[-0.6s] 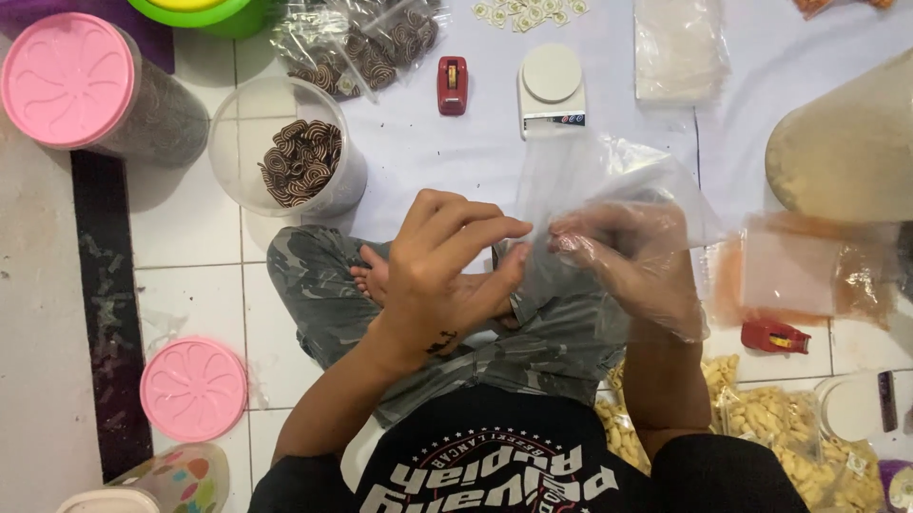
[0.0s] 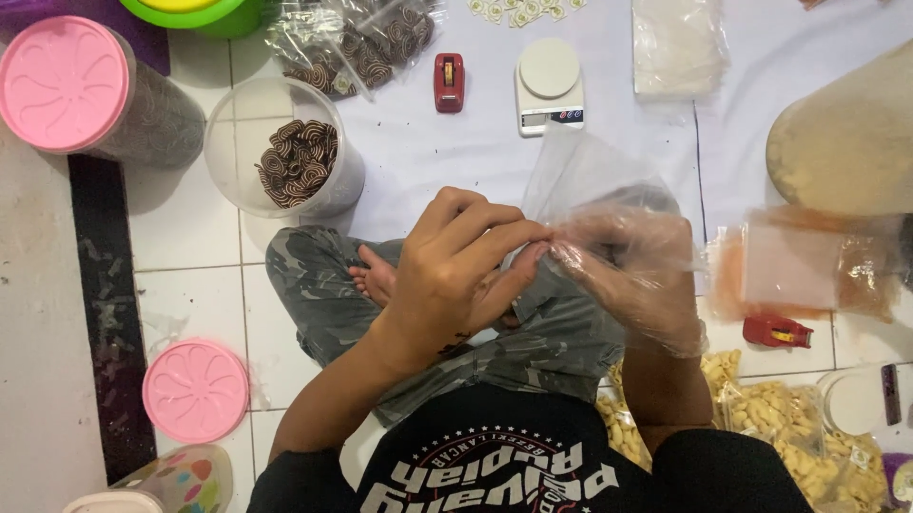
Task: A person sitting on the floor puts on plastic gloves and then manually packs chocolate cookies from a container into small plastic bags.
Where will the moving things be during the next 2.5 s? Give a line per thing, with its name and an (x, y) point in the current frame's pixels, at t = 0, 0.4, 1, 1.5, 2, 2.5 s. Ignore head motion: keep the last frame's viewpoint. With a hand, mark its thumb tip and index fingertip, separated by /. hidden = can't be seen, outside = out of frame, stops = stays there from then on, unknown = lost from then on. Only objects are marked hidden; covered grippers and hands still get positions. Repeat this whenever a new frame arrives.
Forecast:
small clear plastic bag: (599, 200) (598, 197) (598, 219) (596, 231) (586, 214) (585, 231)
left hand: (539, 236)/(544, 230) (529, 232)/(543, 225) (536, 237)/(538, 241) (525, 236)/(528, 244) (490, 225)/(495, 230) (530, 242)/(530, 237)
right hand: (539, 239)/(543, 243) (543, 236)/(544, 246) (531, 237)/(547, 268) (532, 250)/(537, 263) (542, 245)/(536, 249) (534, 240)/(534, 232)

